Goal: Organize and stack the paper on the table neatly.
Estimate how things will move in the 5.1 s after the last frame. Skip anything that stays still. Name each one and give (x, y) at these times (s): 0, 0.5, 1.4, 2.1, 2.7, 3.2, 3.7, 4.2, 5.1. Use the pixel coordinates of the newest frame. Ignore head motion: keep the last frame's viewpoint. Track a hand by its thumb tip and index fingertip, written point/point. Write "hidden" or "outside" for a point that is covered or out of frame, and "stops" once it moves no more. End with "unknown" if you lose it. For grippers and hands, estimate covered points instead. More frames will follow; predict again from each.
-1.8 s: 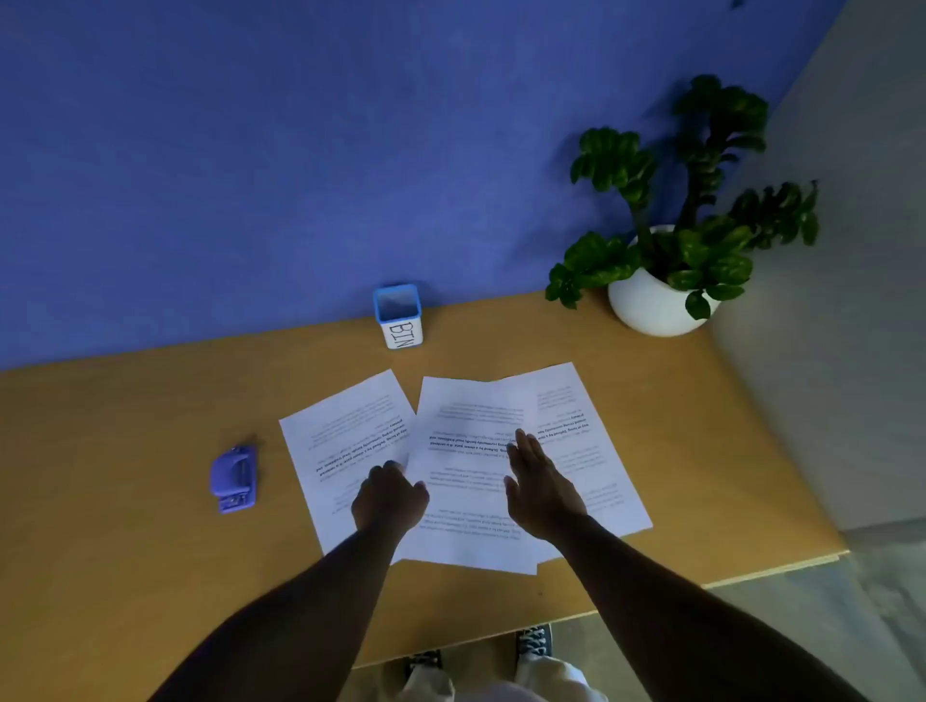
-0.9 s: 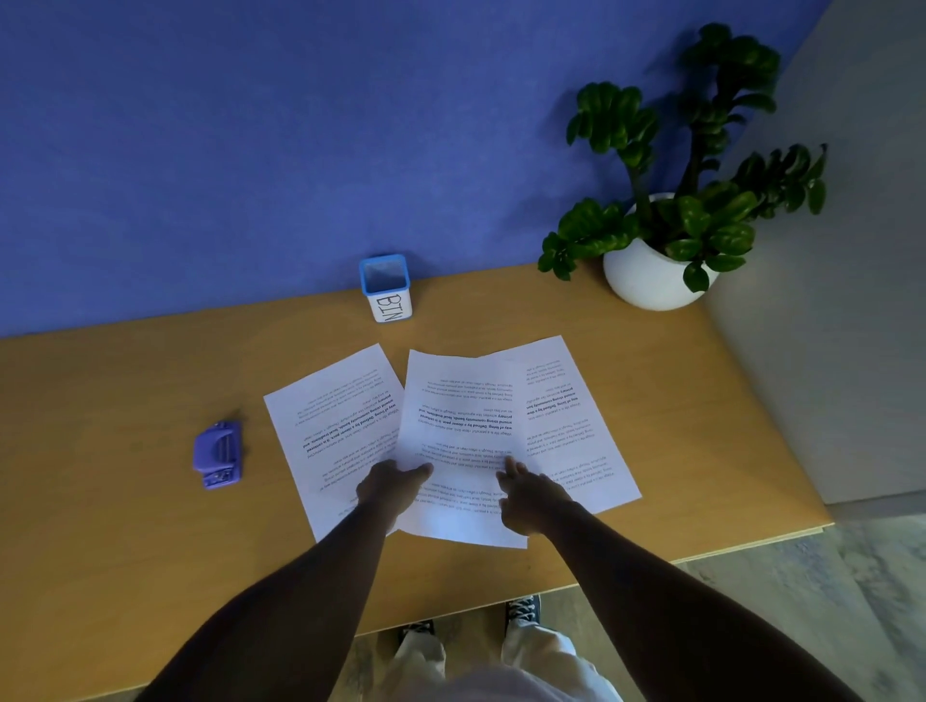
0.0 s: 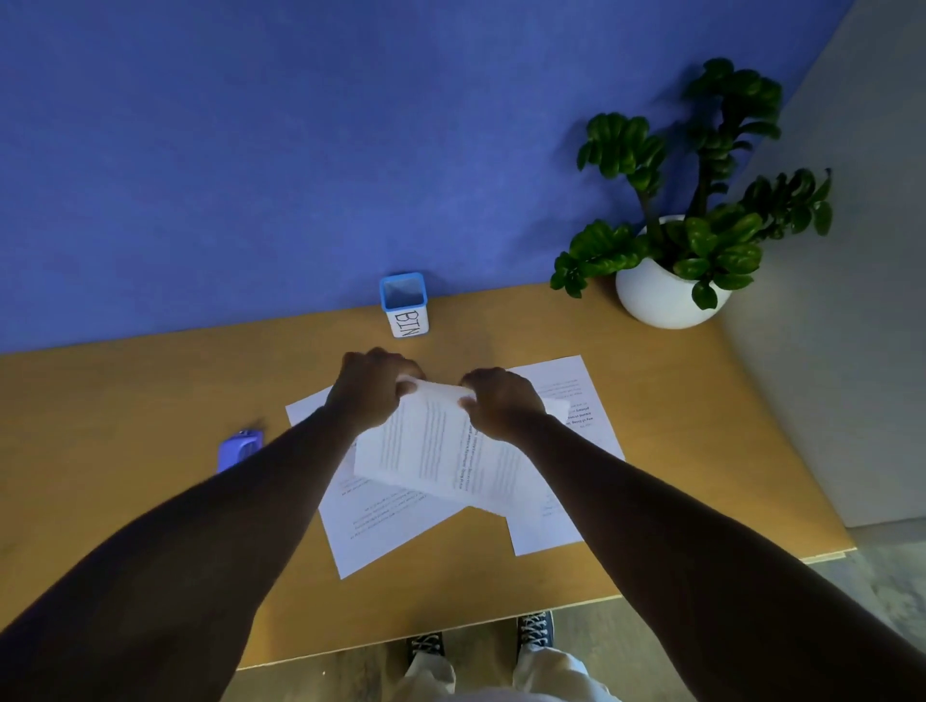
white printed paper sheet: (451, 444) (455, 384) (453, 469) (435, 458) (414, 459) (399, 450) (396, 462) (416, 368) (393, 447)
white printed paper sheet: (564, 441) (564, 441) (560, 446) (542, 424) (502, 393) (496, 315) (500, 377) (462, 439) (465, 402)
left hand: (410, 378)/(421, 374) (408, 379)/(345, 377) (420, 452)/(416, 443) (401, 446)/(396, 439) (376, 448)/(373, 442) (351, 438)/(356, 429) (384, 427)/(390, 421) (424, 414)/(438, 399) (438, 395)/(438, 390)
right hand: (463, 398)/(462, 379) (509, 383)/(505, 377) (576, 495)/(636, 495) (574, 458)/(589, 459) (542, 401)/(531, 390) (523, 243)/(510, 217) (502, 256)/(493, 251) (462, 345)/(453, 322) (457, 322)/(454, 300)

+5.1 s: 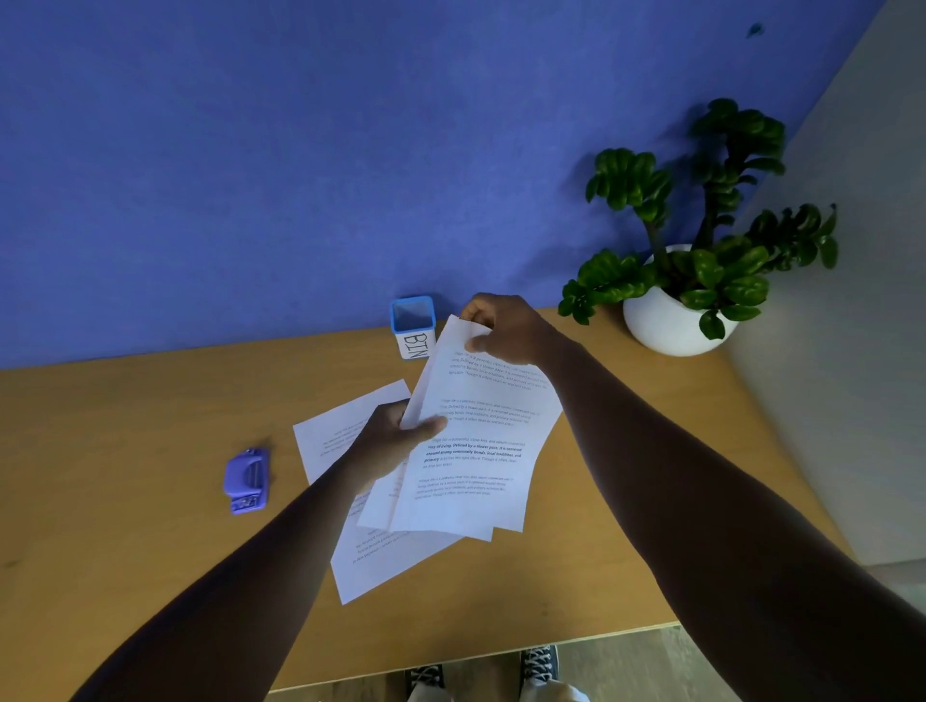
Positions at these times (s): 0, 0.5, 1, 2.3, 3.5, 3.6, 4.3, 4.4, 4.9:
white printed paper sheet: (475, 431) (441, 422) (444, 423) (499, 468) (483, 392) (488, 392) hidden hidden hidden
white printed paper sheet: (356, 489) (356, 489) (356, 489) (368, 464) (399, 423) (410, 412) (440, 404) (445, 405) (445, 419)
left hand: (446, 419)/(445, 413) (404, 408)/(408, 394) (402, 410)/(411, 400) (374, 491)/(326, 505) (407, 385)/(437, 377) (435, 391)/(459, 381) (455, 347)/(396, 314) (428, 346)/(354, 325) (420, 390)/(412, 376)
right hand: (465, 346)/(463, 325) (484, 372)/(526, 328) (479, 403)/(467, 400) (543, 450)/(537, 436) (494, 419)/(488, 408) (487, 417)/(484, 407) (501, 430)/(490, 405) (504, 427)/(492, 401) (523, 379)/(493, 387)

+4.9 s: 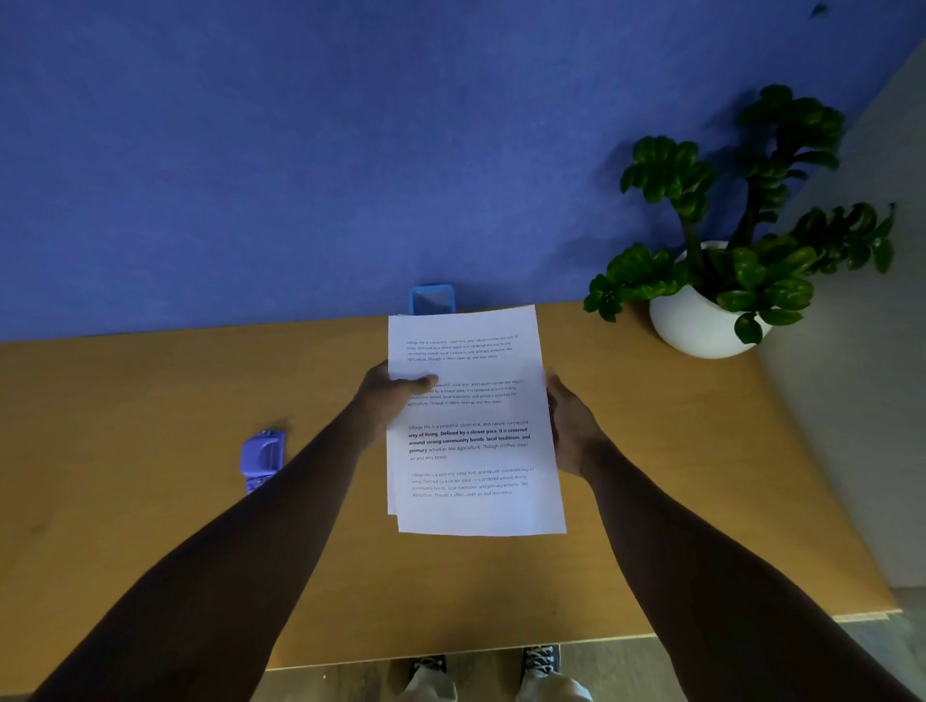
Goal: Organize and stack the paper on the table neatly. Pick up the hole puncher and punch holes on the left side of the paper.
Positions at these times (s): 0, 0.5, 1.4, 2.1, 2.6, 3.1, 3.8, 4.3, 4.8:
white printed paper sheet: (472, 420) (481, 390) (478, 384) (487, 372) (510, 335) (489, 341) (474, 367) (480, 402) (482, 411)
left hand: (438, 381)/(430, 366) (444, 402)/(449, 383) (447, 401)/(439, 385) (429, 395)/(428, 388) (420, 379)/(412, 367) (434, 378)/(423, 356) (416, 386)/(409, 373) (415, 417)/(408, 407) (405, 428)/(402, 419)
right hand: (543, 375)/(512, 382) (523, 374)/(528, 362) (520, 385)/(529, 364) (535, 361)/(535, 349) (546, 352)/(551, 335) (523, 372)/(535, 349) (541, 399)/(545, 378) (547, 412)/(555, 395) (554, 414)/(564, 404)

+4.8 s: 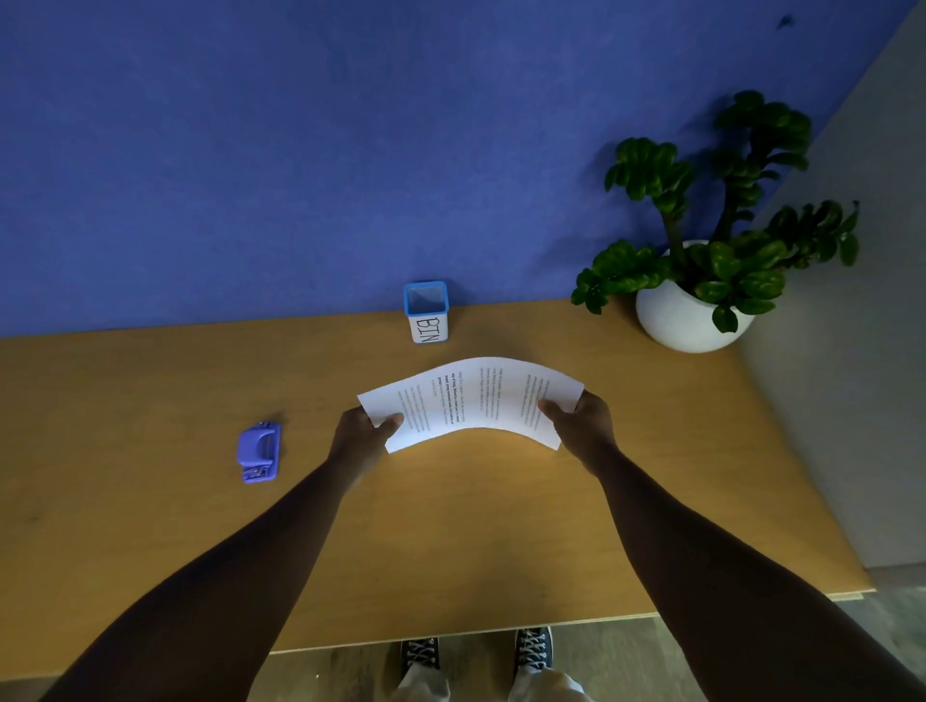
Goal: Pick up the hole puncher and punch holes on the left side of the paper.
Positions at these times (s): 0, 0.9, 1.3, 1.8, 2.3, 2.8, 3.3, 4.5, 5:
white printed paper sheet: (473, 395) (483, 357) (465, 342) (465, 346) (475, 390) (475, 387) (499, 359) (470, 350) (479, 382)
left hand: (399, 417)/(396, 408) (391, 364)/(378, 354) (447, 366)/(433, 353) (436, 365)/(433, 348) (445, 406)/(436, 391) (438, 411)/(427, 398) (413, 379)/(410, 369) (395, 361)/(394, 349) (409, 399)/(408, 389)
right hand: (544, 403)/(553, 394) (557, 373)/(559, 362) (534, 381)/(540, 365) (524, 398)/(533, 378) (520, 413)/(522, 398) (521, 404)/(521, 393) (539, 375)/(539, 365) (554, 382)/(566, 367) (546, 417)/(551, 399)

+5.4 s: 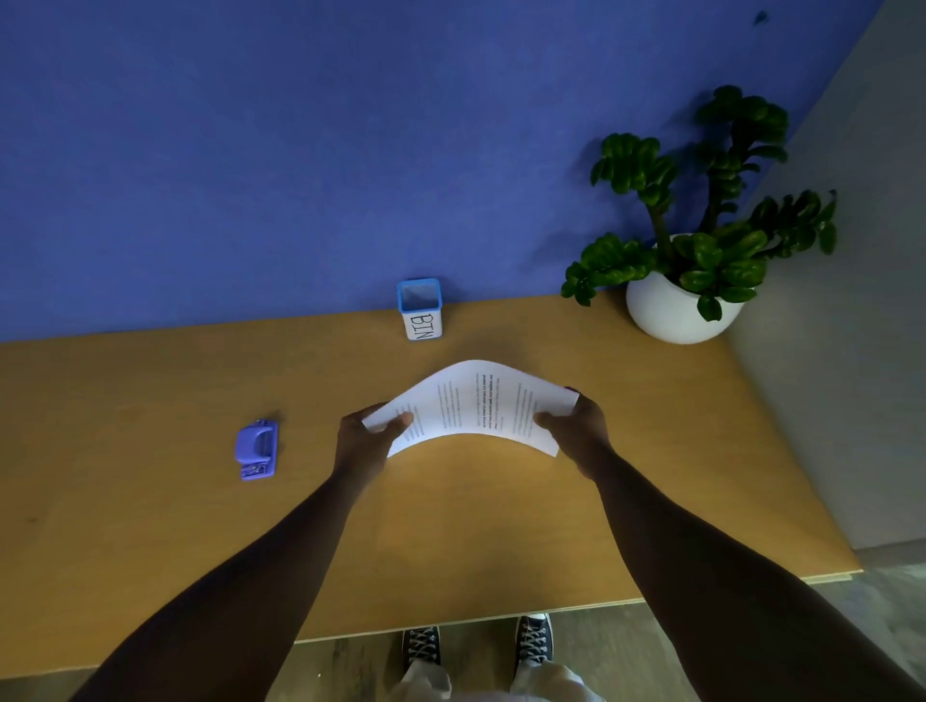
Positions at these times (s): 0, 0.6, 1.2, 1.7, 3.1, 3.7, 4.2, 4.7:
white printed paper sheet: (473, 400) (471, 394) (480, 347) (474, 327) (484, 398) (487, 410) (472, 425) (464, 425)
left hand: (412, 418)/(405, 410) (409, 408)/(404, 403) (377, 356)/(369, 345) (422, 351)/(419, 346) (447, 395)/(449, 389) (340, 411)/(346, 406) (239, 434)/(224, 440) (241, 434)/(243, 456)
right hand: (539, 418)/(546, 399) (542, 399)/(549, 389) (556, 361)/(557, 348) (543, 371)/(549, 353) (529, 389)/(531, 381) (532, 401)/(527, 396) (516, 416)/(512, 410) (506, 416)/(501, 414)

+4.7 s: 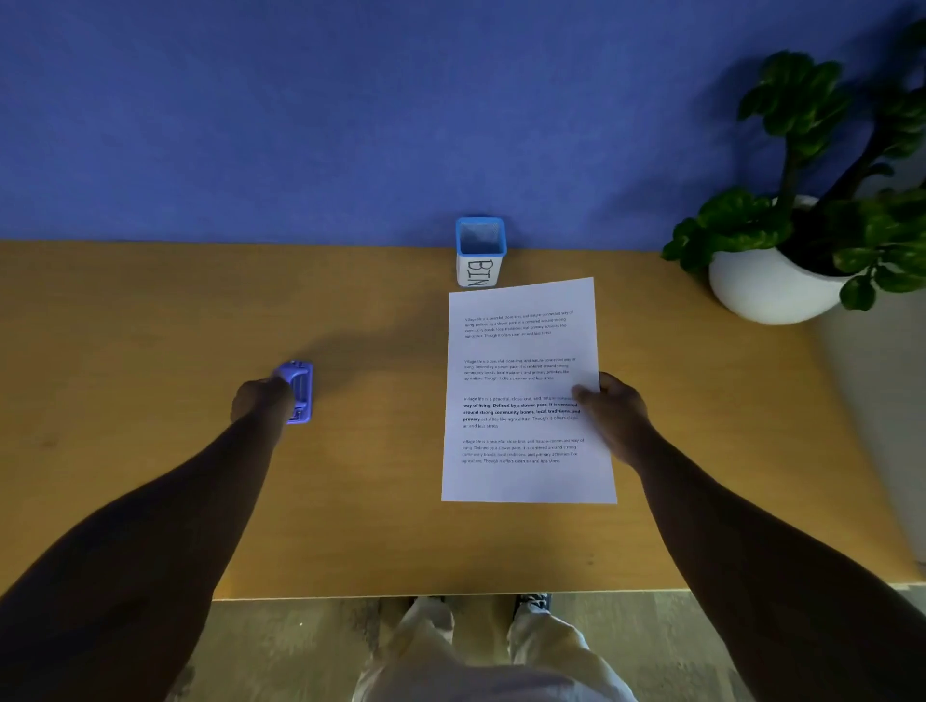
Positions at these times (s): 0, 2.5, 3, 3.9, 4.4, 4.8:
white printed paper sheet: (527, 392) (531, 406) (533, 420) stops
purple hole puncher: (294, 391) (466, 398) (472, 410) stops
left hand: (276, 374)/(275, 397) (452, 388)/(449, 394) (453, 399)/(450, 406) (455, 393)/(451, 405) (465, 396)/(454, 408) (462, 396)/(455, 406)
right hand: (576, 388)/(571, 385) (581, 404)/(578, 397) (580, 415)/(577, 410) (606, 423)/(588, 419) (567, 420)/(587, 401) (567, 415)/(589, 400)

